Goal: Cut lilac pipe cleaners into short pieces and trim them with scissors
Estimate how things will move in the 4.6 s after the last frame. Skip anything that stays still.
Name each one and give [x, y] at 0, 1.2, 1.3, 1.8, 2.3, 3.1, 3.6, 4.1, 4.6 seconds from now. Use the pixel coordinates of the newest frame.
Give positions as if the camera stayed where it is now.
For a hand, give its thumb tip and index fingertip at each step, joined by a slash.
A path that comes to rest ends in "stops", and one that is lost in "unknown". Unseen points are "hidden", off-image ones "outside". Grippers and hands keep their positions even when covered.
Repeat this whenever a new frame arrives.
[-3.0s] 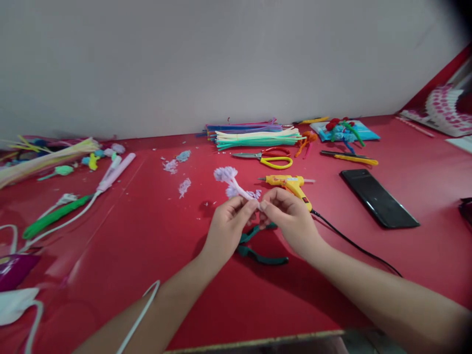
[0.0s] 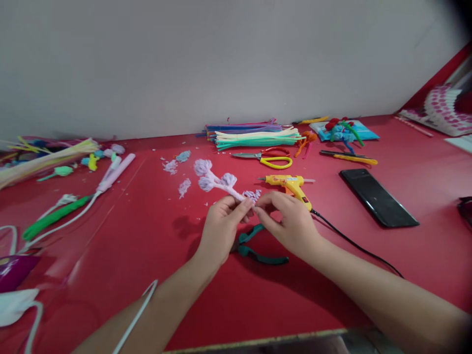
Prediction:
lilac pipe cleaner flower sprig: [221, 185] [224, 174] [223, 173] [235, 202] [227, 287] [251, 320] [272, 351] [258, 341] [242, 246]
left hand: [251, 202]/[253, 209] [244, 192]/[251, 188] [244, 193]/[252, 189] [244, 248]/[247, 248] outside unknown
right hand: [262, 211]/[259, 215] [249, 206]/[251, 213] [246, 208]/[249, 215] [253, 255]/[257, 259] unknown

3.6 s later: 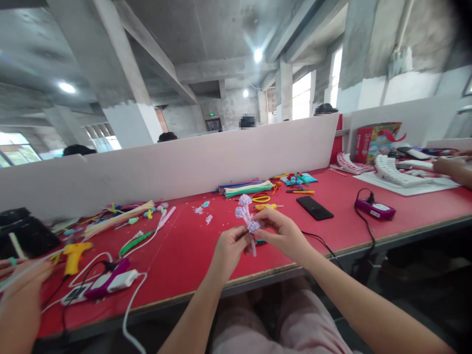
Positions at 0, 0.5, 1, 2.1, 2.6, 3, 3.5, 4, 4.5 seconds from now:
lilac pipe cleaner flower sprig: [248, 218] [245, 220] [243, 217] [287, 183] stops
left hand: [253, 233]/[256, 241] [252, 232]/[258, 238] [248, 227]/[251, 223] [233, 223]/[232, 215] unknown
right hand: [258, 233]/[253, 221] [262, 231]/[258, 217] [255, 230]/[253, 228] [285, 190]/[286, 192] [288, 184]/[290, 183] [288, 184]/[290, 183] [269, 209]/[262, 207] [266, 216]/[266, 218] [267, 214]/[260, 211]

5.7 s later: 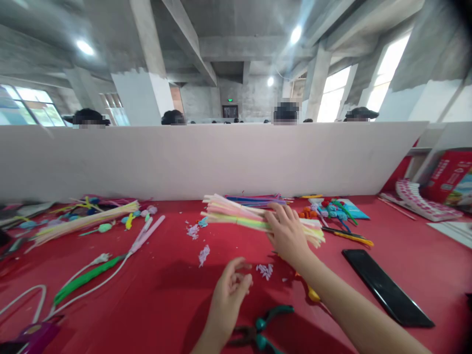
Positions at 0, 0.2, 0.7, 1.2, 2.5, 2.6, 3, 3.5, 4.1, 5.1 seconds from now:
bundle of pastel pipe cleaners: [262, 219] [251, 252] [267, 234] [265, 244] [259, 253] [253, 259] [247, 255] [258, 259] [260, 257] [262, 255]
left hand: [250, 275]/[250, 263] [242, 260]/[241, 242] [251, 217]/[250, 208] [258, 217]/[257, 212] [259, 222]/[260, 225] [254, 223]/[253, 225] [254, 225]/[251, 221] [264, 223]/[263, 220] [258, 224]/[260, 222] [264, 225]/[267, 223]
right hand: [269, 228]/[266, 217] [260, 260]/[255, 250] [282, 226]/[278, 223] [279, 225]/[269, 224] [268, 229]/[271, 236] [270, 226]/[273, 235] [269, 229]/[268, 229] [271, 228]/[269, 225] [274, 223]/[275, 223] [275, 228]/[277, 225]

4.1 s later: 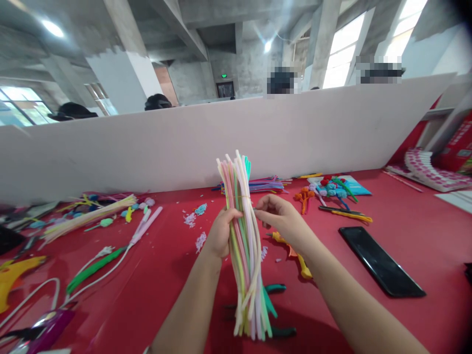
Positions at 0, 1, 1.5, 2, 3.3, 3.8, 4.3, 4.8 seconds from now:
bundle of pastel pipe cleaners: [246, 246] [247, 244] [238, 231] [249, 240] [252, 238] [250, 237] [249, 233] [241, 230]
small bunch of lilac pipe cleaners: hidden [261, 221] [284, 200] [264, 213] [273, 217] [273, 217] [273, 217] [281, 205]
left hand: [243, 213]/[246, 210] [249, 214]/[253, 211] [229, 204]/[228, 203] [252, 208]/[252, 204] [252, 210]/[254, 204] [249, 209]/[250, 204] [251, 213]/[253, 209] [236, 207]/[236, 202]
right hand: [258, 212]/[260, 211] [259, 217]/[261, 213] [289, 198]/[283, 196] [254, 215]/[256, 218] [257, 217]/[258, 215] [255, 212]/[260, 216] [255, 215]/[259, 219] [274, 201]/[278, 203]

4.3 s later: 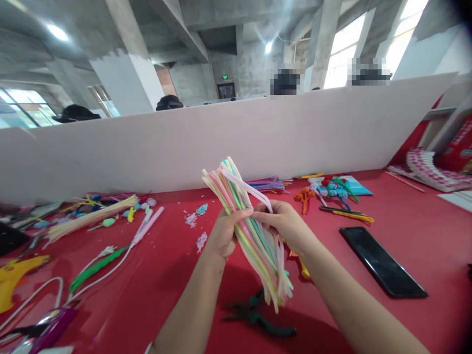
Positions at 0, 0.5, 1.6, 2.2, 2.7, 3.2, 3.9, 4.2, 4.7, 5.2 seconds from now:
bundle of pastel pipe cleaners: [249, 232] [241, 230] [214, 221] [229, 250] [255, 210] [262, 220] [234, 210] [230, 212] [228, 206] [242, 214]
small bunch of lilac pipe cleaners: [273, 216] [281, 204] [342, 188] [283, 205] [287, 208] [315, 196] [307, 223] [383, 191] [398, 181] [308, 211]
left hand: [251, 212]/[254, 208] [236, 206]/[236, 202] [201, 205]/[202, 197] [231, 231]/[245, 211] [250, 226]/[253, 213] [245, 218]/[257, 215] [238, 216]/[249, 208] [227, 211]/[239, 198] [219, 206]/[225, 197] [233, 212]/[237, 198]
right hand: [255, 214]/[259, 218] [274, 201]/[278, 203] [349, 170]/[347, 168] [264, 204]/[260, 200] [273, 220]/[275, 213] [291, 203]/[288, 191] [300, 209]/[292, 206] [393, 168]/[391, 173] [406, 160]/[400, 152] [277, 213]/[275, 210]

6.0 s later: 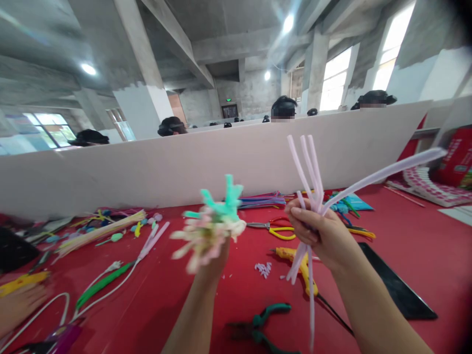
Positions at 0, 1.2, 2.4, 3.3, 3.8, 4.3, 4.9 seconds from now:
small bunch of lilac pipe cleaners: [314, 216] [274, 236] [236, 313] [241, 316] [239, 316] [265, 273] [259, 235]
single lilac pipe cleaner: hidden hidden hidden hidden [247, 303] [219, 304] [208, 320]
right hand: [295, 210]/[291, 211] [271, 210]/[260, 221] [258, 273]/[257, 269] [262, 275]/[262, 270] [257, 281]/[255, 280] [280, 252]/[279, 252] [273, 221]/[270, 219]

